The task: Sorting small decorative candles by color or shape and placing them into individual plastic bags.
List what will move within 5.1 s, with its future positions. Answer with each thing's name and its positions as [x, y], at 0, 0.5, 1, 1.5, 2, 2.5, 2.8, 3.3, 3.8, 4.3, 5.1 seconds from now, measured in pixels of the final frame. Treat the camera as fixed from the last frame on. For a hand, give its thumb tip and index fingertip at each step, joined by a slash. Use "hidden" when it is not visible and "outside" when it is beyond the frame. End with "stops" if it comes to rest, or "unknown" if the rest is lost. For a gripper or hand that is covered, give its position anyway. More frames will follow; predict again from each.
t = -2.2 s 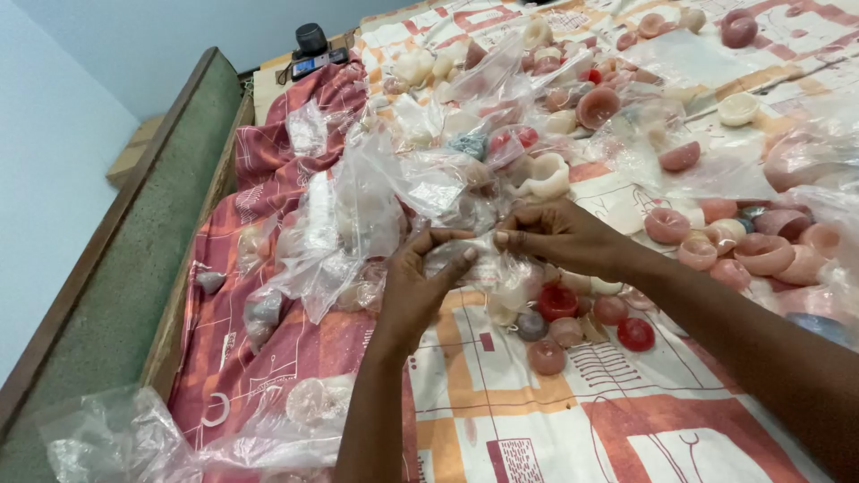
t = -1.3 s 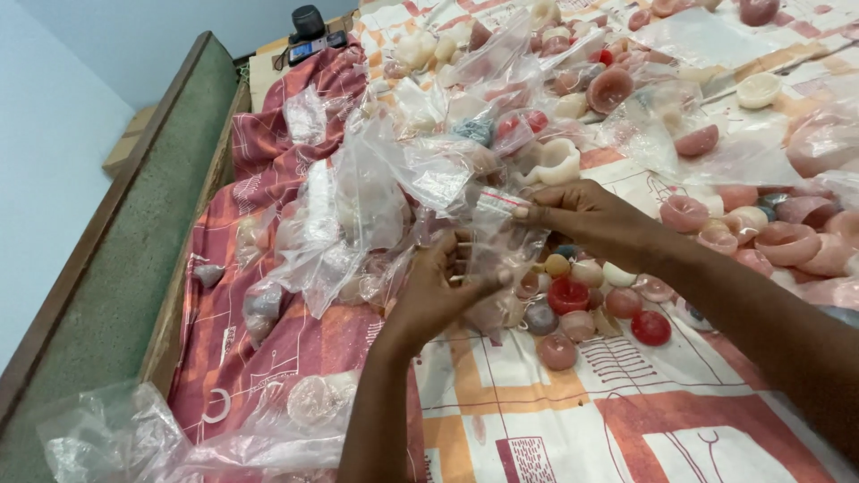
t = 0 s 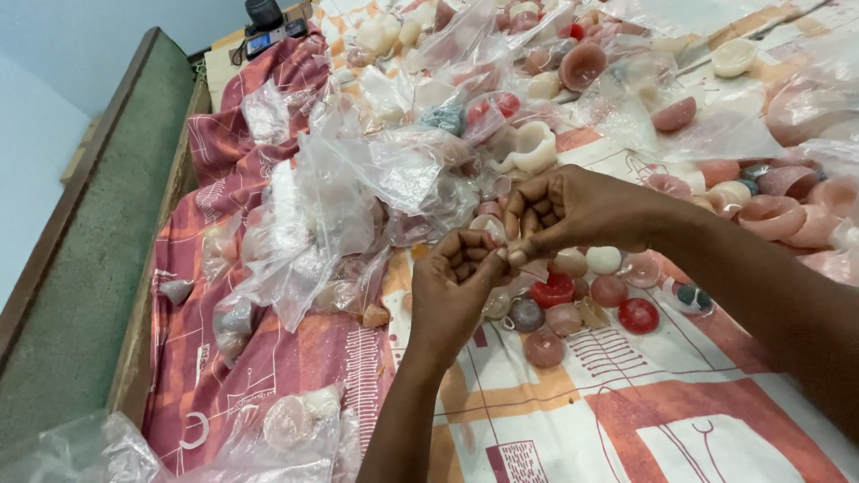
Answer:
small zip bag with red seal: [499, 268] [502, 274] [512, 270] [493, 270] [479, 274] [506, 274] [504, 276] [496, 272] [494, 275] [455, 269] [449, 261]
white ball candle: [604, 259] [604, 259] [604, 259] [604, 259] [604, 259] [604, 259] hidden hidden hidden hidden [455, 290]
left hand: [503, 253]/[499, 247] [511, 266]/[501, 262] [503, 257]/[495, 252] [478, 333]/[451, 252] [442, 347]/[419, 278] [550, 297]/[503, 213] [553, 295]/[507, 223] [546, 285]/[501, 227] [541, 283]/[502, 222] [478, 247]/[444, 198] [476, 252]/[432, 200]
right hand: [523, 264]/[518, 245] [528, 263]/[509, 246] [536, 231]/[535, 233] [554, 242]/[546, 241] [560, 253]/[552, 263] [527, 264]/[514, 265] [539, 262]/[531, 261] [586, 276]/[594, 241] [522, 253]/[506, 242] [533, 273]/[531, 252] [513, 183]/[504, 176]

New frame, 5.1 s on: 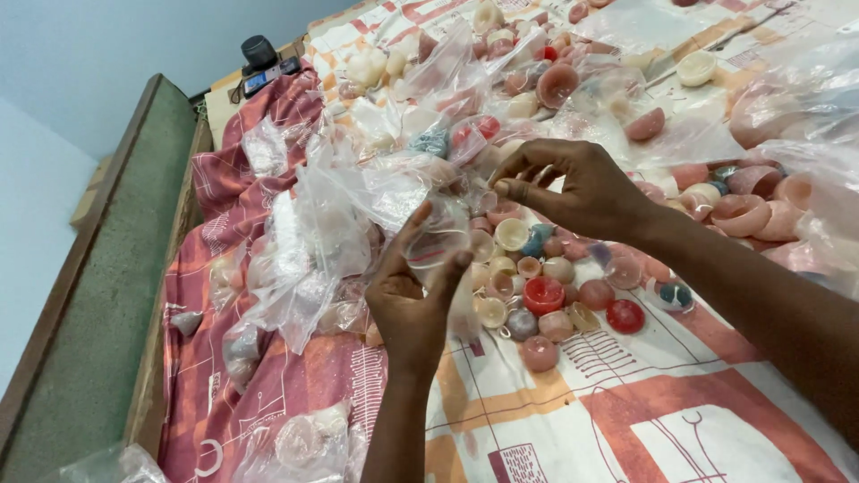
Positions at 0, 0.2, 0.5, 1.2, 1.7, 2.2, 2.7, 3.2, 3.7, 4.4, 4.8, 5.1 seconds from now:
small zip bag with red seal: [446, 266] [443, 278] [473, 300] [466, 313] [472, 314] [463, 299] [462, 293] [465, 297] [472, 289] [482, 289] [472, 294] [469, 298]
white ball candle: [452, 293] [453, 299] [469, 320] [463, 333] [477, 339] [466, 325] [462, 317] [460, 314] [467, 310] [475, 296] [463, 306] [460, 304]
tiny dusty-pink candle: hidden hidden hidden hidden hidden [463, 297] [460, 290] [461, 289] [476, 296] [485, 294] [476, 302] [470, 299]
left hand: [470, 256]/[428, 209] [390, 241]/[408, 196] [414, 238]/[440, 199] [478, 274]/[450, 223] [499, 283]/[472, 222] [438, 255]/[431, 207] [453, 247]/[441, 207] [464, 251]/[445, 215] [445, 249]/[437, 230] [452, 239]/[449, 226] [436, 246]/[415, 218] [431, 247]/[414, 226]
right hand: [504, 190]/[495, 184] [492, 227]/[477, 211] [485, 283]/[452, 240] [544, 253]/[544, 231] [467, 282]/[463, 258] [524, 204]/[497, 209] [480, 260]/[469, 241] [474, 257]/[465, 226] [479, 252]/[491, 248] [487, 245]/[479, 239] [480, 251]/[458, 236] [475, 285]/[450, 244]

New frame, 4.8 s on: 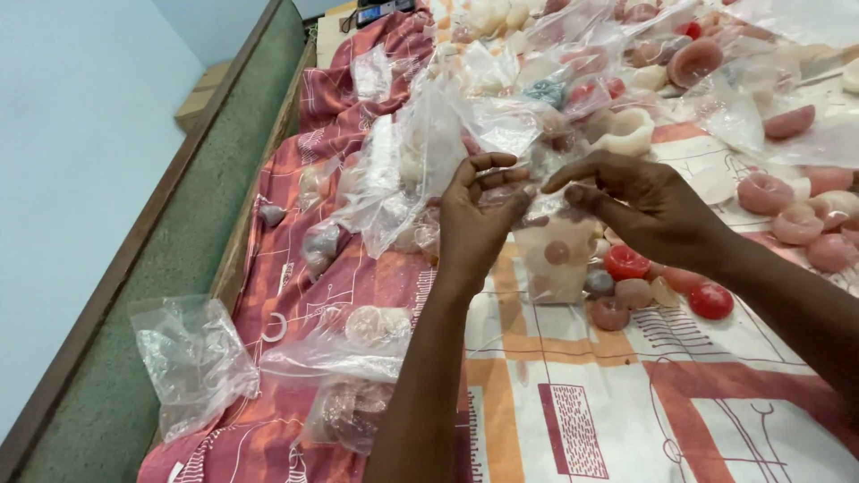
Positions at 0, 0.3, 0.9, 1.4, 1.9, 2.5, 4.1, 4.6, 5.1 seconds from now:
small zip bag with red seal: [554, 244] [547, 251] [563, 250] [564, 254] [555, 258] [561, 260] [553, 274] [565, 282] outside
clear bag of white and red candles: [352, 343] [352, 343] [381, 360] [472, 331] [462, 290] [462, 290] [528, 297] [553, 298] outside
left hand: [529, 191]/[513, 161] [519, 195]/[506, 172] [372, 383]/[388, 327] [440, 300]/[428, 284] [430, 286]/[447, 260] [428, 296]/[437, 267] [537, 254]/[500, 222] [440, 377]/[424, 333] outside
right hand: [576, 201]/[555, 184] [559, 236]/[544, 191] [567, 222]/[567, 209] [566, 219]/[562, 204] [563, 224]/[556, 208] [566, 226]/[561, 214] [549, 251]/[518, 203] [566, 280]/[531, 243] outside

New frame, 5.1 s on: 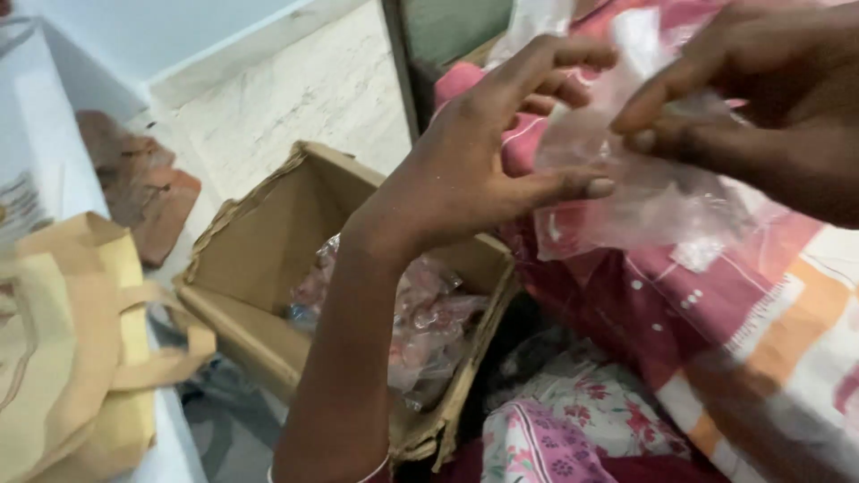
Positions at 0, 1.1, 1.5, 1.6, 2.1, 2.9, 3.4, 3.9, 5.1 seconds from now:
clear bag of pink candles: [705, 244] [705, 244] [740, 202] [728, 194] [686, 184] [449, 275] hidden hidden hidden
left hand: [615, 207]/[610, 50] [705, 265]/[728, 193] [782, 269]/[826, 193] [776, 255]/[818, 187] [664, 171]/[669, 133] [441, 219]/[447, 208] outside outside outside
right hand: [590, 135]/[587, 134] [756, 184]/[750, 148] [808, 256]/[806, 188] [799, 238]/[804, 189] [731, 184]/[735, 163] [510, 268]/[491, 251] outside outside outside

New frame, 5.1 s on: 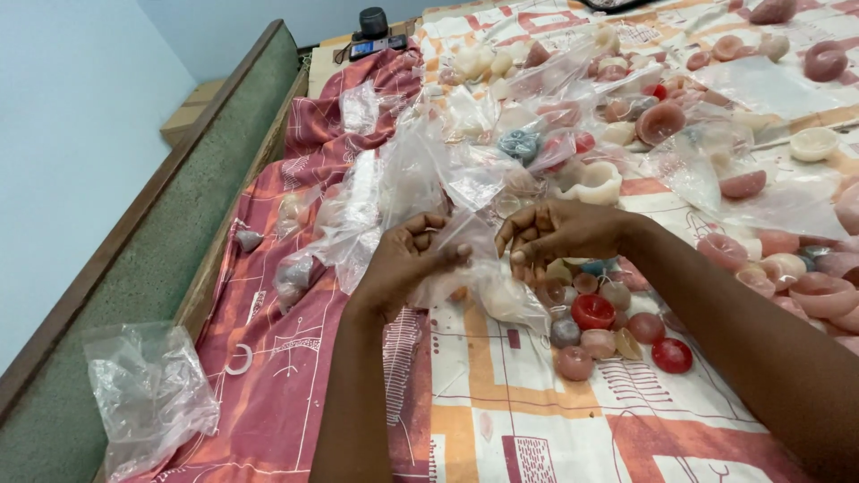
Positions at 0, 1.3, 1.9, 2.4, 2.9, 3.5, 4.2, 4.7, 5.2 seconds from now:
larger zip bag of cream candles: [486, 275] [493, 256] [480, 236] [481, 276] [473, 266] [467, 264] [463, 258] stops
left hand: [468, 258]/[461, 229] [473, 263]/[462, 240] [439, 216]/[428, 186] [461, 229]/[459, 214] [438, 223]/[433, 211] [431, 222]/[427, 209] [412, 229]/[403, 248] [414, 213]/[410, 239] [393, 205]/[398, 213]
right hand: [519, 258]/[496, 251] [523, 247]/[510, 221] [528, 244]/[506, 231] [514, 242]/[495, 243] [519, 249]/[498, 235] [515, 265]/[514, 270] [508, 254]/[505, 261] [510, 258]/[510, 263] [516, 260]/[519, 264]

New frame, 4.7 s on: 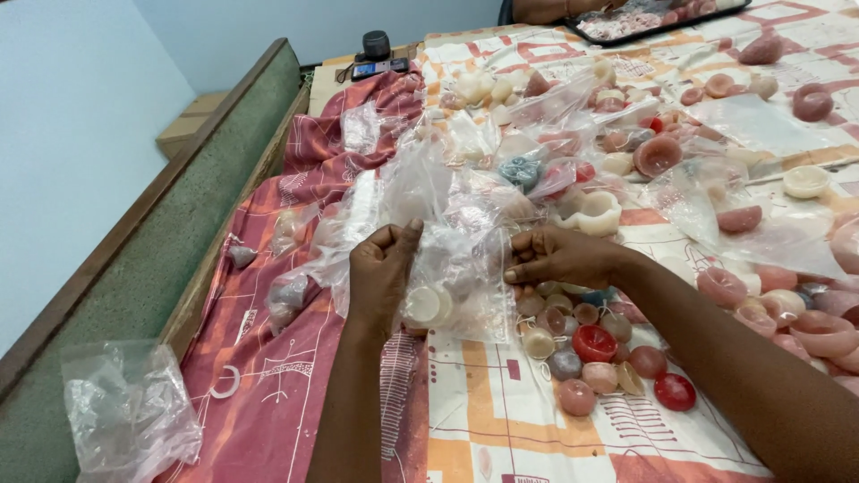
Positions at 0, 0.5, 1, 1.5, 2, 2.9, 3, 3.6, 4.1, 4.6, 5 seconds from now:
larger zip bag of cream candles: [456, 279] [454, 277] [486, 316] [489, 319] [477, 277] [478, 291] [478, 300] [340, 394] [297, 438] stops
clear bag of pink and cream cup candles: hidden hidden hidden hidden hidden [402, 284] [402, 284] [402, 284] [394, 299] [447, 302] [476, 300]
small amber cup candle: [439, 327] [439, 327] [439, 327] [439, 327] [439, 327] [439, 327] [439, 327] [439, 327] [439, 327] [473, 361] [549, 418]
left hand: [414, 227]/[409, 254] [395, 219]/[399, 227] [386, 257]/[407, 249] [477, 286]/[471, 247] [442, 256]/[439, 243] [472, 278]/[462, 256] [468, 287]/[459, 267] [338, 373]/[347, 374] [371, 355]/[383, 329] [426, 282]/[429, 277] [440, 269]/[450, 272]
right hand: [507, 276]/[506, 280] [513, 278]/[516, 281] [520, 257]/[496, 261] [499, 256]/[491, 265] [513, 257]/[491, 233] [507, 259]/[488, 237] [505, 273]/[494, 262] [452, 384]/[418, 376] [521, 265]/[507, 261] [509, 257]/[504, 253] [509, 284]/[482, 239]

